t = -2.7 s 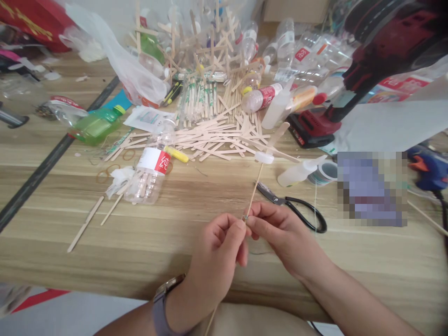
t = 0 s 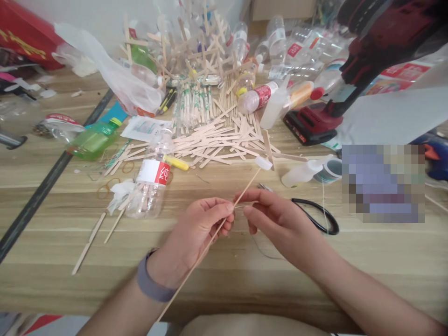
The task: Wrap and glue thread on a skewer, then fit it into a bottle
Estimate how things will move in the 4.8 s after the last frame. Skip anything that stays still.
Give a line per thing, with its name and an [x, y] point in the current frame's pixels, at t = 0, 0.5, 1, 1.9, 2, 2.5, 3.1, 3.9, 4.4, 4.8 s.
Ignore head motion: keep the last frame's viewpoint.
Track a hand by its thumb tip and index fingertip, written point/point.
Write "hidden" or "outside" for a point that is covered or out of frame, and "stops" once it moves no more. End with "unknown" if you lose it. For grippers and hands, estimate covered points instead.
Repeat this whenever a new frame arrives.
bamboo skewer with white cap and stick propeller: [227, 216] [239, 214] [233, 214] [239, 218] [239, 218] [243, 213] [232, 213] [231, 214] [226, 212] [224, 213]
thin beige thread: [257, 243] [262, 238] [249, 209] [245, 218] [245, 218] [246, 218] [261, 241] [264, 246] stops
white glue bottle with yellow-green label: [300, 174] [300, 174] [300, 174] [300, 174] [300, 174] [300, 174] [300, 174] [300, 174] [300, 174] [277, 194]
left hand: [237, 206]/[233, 217] [245, 210]/[241, 221] [241, 204]/[237, 215] [248, 209]/[243, 219] [249, 209]/[244, 219] [247, 212]/[241, 217] [239, 207]/[235, 215] [239, 204]/[234, 214] [234, 202]/[229, 209] [231, 202]/[226, 208]
right hand: [243, 207]/[236, 203] [243, 199]/[247, 214] [247, 209]/[245, 201] [250, 209]/[248, 218] [251, 209]/[250, 218] [252, 212]/[249, 220] [312, 190]/[313, 188] [287, 194]/[289, 199] [290, 181]/[302, 179] [275, 207]/[274, 190]

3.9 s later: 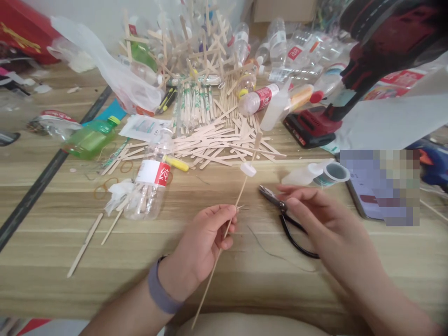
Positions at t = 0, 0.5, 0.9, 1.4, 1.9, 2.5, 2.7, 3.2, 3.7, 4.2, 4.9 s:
white glue bottle with yellow-green label: [301, 176] [301, 177] [278, 197] [311, 189] [290, 185] [277, 183] [275, 182] [275, 186] [274, 190] [273, 194] [272, 196]
left hand: [240, 207]/[234, 216] [235, 204]/[229, 211] [232, 204]/[227, 210] [240, 208]/[230, 218] [237, 213]/[233, 221] [238, 213]/[234, 219] [236, 213]/[234, 219] [235, 213]/[233, 219] [236, 212]/[235, 220] [235, 212]/[236, 221] [236, 213]/[233, 223]
right hand: [288, 197]/[289, 202] [290, 184]/[301, 182] [275, 210]/[275, 193] [298, 194]/[292, 180] [277, 188]/[279, 175] [262, 185]/[271, 182] [261, 185]/[270, 184] [258, 191]/[267, 186] [252, 193]/[273, 189] [249, 194]/[278, 189] [249, 200]/[279, 194]

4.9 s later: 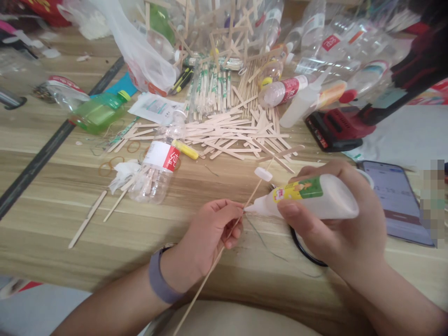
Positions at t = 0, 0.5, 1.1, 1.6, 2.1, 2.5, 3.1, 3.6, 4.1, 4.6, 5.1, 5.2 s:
white glue bottle with yellow-green label: [307, 198] [310, 200] [333, 210] [320, 210] [318, 210] [317, 210] [332, 208] [322, 209] [358, 188] [352, 178] [320, 179] [320, 179]
right hand: [275, 198]/[306, 196] [277, 200]/[308, 197] [302, 209]/[332, 203] [285, 209]/[317, 202] [284, 208]/[315, 202] [284, 205]/[313, 204] [291, 202]/[331, 206] [288, 203]/[323, 203] [335, 184]/[340, 179] [330, 180]/[331, 169] unknown

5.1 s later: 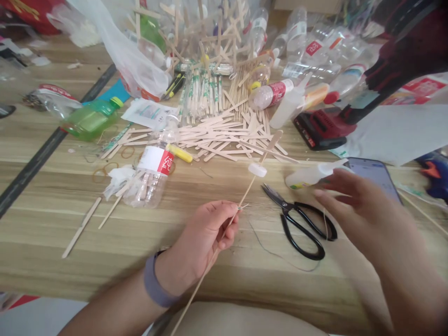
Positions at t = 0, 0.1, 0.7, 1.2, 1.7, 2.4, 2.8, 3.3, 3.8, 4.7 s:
bamboo skewer with white cap and stick propeller: [234, 216] [236, 216] [239, 218] [239, 218] [243, 218] [248, 219] [250, 218] [249, 218] [250, 219] [249, 222]
thin beige thread: [262, 247] [264, 249] [248, 228] [262, 250] [260, 251] [262, 254] [261, 255] [262, 255] stops
left hand: [241, 205]/[237, 220] [243, 206]/[239, 221] [245, 210]/[245, 225] [249, 211]/[245, 225] [251, 213]/[247, 224] [254, 215]/[247, 228] [256, 215]/[242, 217] [252, 214]/[239, 217] [252, 217]/[246, 230] [246, 225]/[237, 229]

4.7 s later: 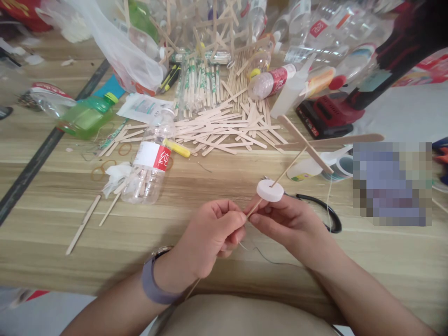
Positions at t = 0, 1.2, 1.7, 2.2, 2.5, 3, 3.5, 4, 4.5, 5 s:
bamboo skewer with white cap and stick propeller: [248, 217] [248, 216] [247, 214] [238, 213] [236, 212] [242, 210] [243, 212] [240, 209] stops
left hand: [245, 219]/[236, 224] [246, 218]/[234, 216] [243, 218]/[229, 215] [239, 212]/[223, 214] [239, 210]/[223, 214] [242, 212]/[226, 214] [244, 213]/[228, 216] [241, 210]/[227, 213] stops
right hand: [248, 216]/[248, 220] [251, 210]/[254, 219] [249, 210]/[249, 215] [250, 208]/[249, 205] [258, 205]/[254, 207] [246, 204]/[239, 206] [274, 180]/[268, 194] [264, 198]/[279, 237] [257, 207]/[262, 229] [255, 203]/[247, 208]

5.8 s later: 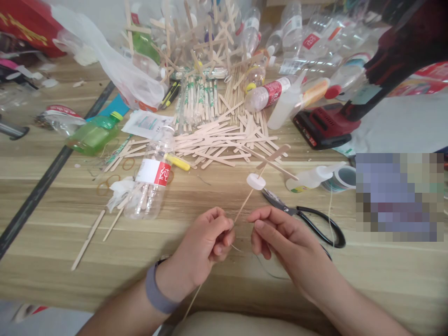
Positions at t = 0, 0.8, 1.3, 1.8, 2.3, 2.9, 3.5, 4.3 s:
bamboo skewer with white cap and stick propeller: [235, 220] [234, 218] [235, 221] [240, 227] [243, 232] stops
left hand: [236, 222]/[221, 225] [235, 221]/[220, 224] [236, 223]/[221, 226] [240, 232]/[223, 230] [240, 237]/[226, 231] [243, 236]/[227, 231] stops

